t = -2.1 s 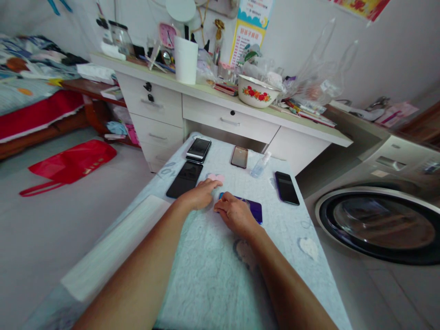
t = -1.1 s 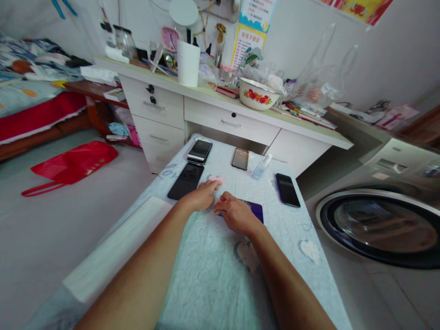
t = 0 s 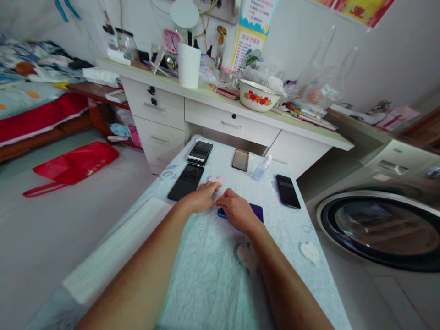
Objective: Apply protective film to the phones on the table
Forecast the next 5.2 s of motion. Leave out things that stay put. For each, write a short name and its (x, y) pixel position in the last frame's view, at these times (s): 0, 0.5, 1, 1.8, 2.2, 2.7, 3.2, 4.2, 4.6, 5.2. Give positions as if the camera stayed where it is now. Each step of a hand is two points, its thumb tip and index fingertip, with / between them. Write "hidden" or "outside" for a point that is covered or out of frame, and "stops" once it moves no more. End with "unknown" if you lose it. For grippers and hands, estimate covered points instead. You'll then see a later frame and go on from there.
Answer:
left hand: (212, 202)/(221, 188) (211, 202)/(222, 191) (212, 202)/(222, 191) (219, 220)/(222, 185) (218, 220)/(222, 182) (219, 219)/(222, 182) (219, 218)/(224, 189) (219, 219)/(227, 196) stops
right hand: (222, 206)/(217, 209) (220, 216)/(217, 222) (228, 214)/(222, 219) (224, 196)/(220, 199) (223, 203)/(217, 205) (224, 201)/(219, 202) (229, 196)/(228, 200) (239, 200)/(238, 203) (248, 202)/(247, 206) (249, 201)/(247, 206)

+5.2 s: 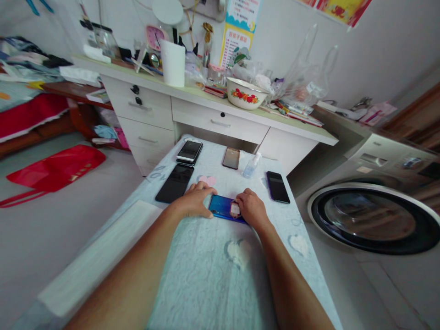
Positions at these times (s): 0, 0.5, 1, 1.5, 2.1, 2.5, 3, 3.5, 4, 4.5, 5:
small orange cleaning cloth: hidden hidden hidden hidden hidden (254, 212) (254, 211) (255, 223) (254, 224) (250, 222) hidden
right hand: (239, 199)/(238, 204) (225, 196)/(224, 199) (242, 200)/(241, 205) (253, 203)/(251, 207) (256, 212)/(254, 214) (257, 211)/(254, 212) (256, 210)/(254, 212) (259, 224)/(257, 228) (258, 224)/(255, 225) (255, 223)/(251, 225) (241, 219)/(238, 220)

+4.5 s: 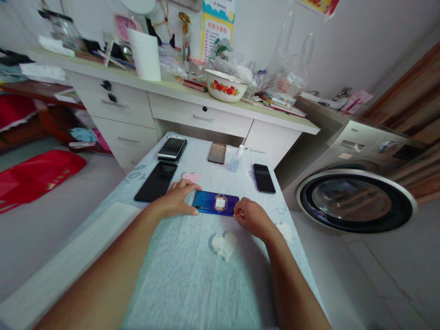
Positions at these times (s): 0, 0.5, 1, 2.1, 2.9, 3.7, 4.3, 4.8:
right hand: (239, 215)/(236, 217) (225, 212)/(222, 213) (235, 215)/(231, 217) (204, 211)/(203, 213) (231, 211)/(229, 214) (222, 209)/(219, 213) (225, 202)/(222, 204) (221, 198)/(217, 201)

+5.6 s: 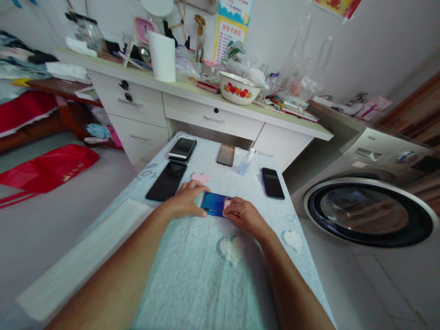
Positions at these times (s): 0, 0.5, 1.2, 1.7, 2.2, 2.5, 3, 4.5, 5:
right hand: (228, 215)/(223, 218) (225, 215)/(221, 218) (223, 215)/(219, 217) (229, 214)/(225, 217) (223, 208)/(220, 209) (225, 202)/(222, 203) (224, 202)/(221, 203) (225, 201)/(222, 203) (227, 207)/(224, 208)

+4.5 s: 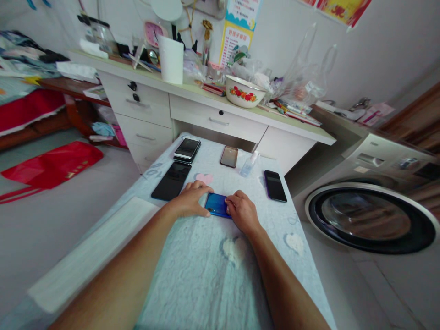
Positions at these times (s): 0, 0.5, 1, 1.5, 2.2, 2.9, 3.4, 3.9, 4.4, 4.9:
small orange cleaning cloth: hidden hidden hidden hidden hidden hidden hidden (222, 217) (235, 221) (236, 220)
right hand: (228, 202)/(225, 204) (231, 208)/(227, 209) (236, 198)/(234, 201) (233, 199)/(230, 201) (226, 210)/(223, 212) (237, 209)/(234, 211) (230, 215)/(226, 218) (224, 217)/(221, 219) (238, 219)/(235, 222) (239, 220)/(236, 223)

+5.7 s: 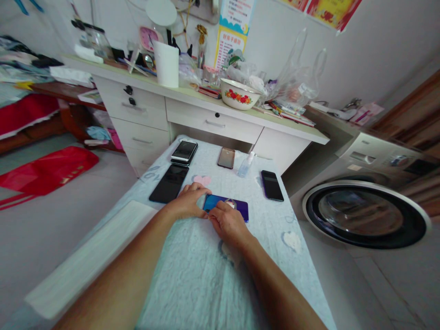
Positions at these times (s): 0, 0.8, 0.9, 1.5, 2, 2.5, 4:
small orange cleaning cloth: (210, 217) (231, 220) (234, 220) (241, 213) (246, 203) (253, 215) (256, 213)
left hand: (205, 218)/(211, 195) (206, 217)/(211, 195) (205, 217)/(211, 195) (206, 216)/(211, 195) (205, 217)/(212, 195) (204, 216)/(211, 195) (206, 207)/(213, 189)
right hand: (212, 217)/(210, 219) (236, 220)/(232, 222) (238, 220)/(234, 223) (242, 213)/(241, 214) (248, 201)/(246, 202) (249, 199)/(247, 202) (250, 197)/(250, 200)

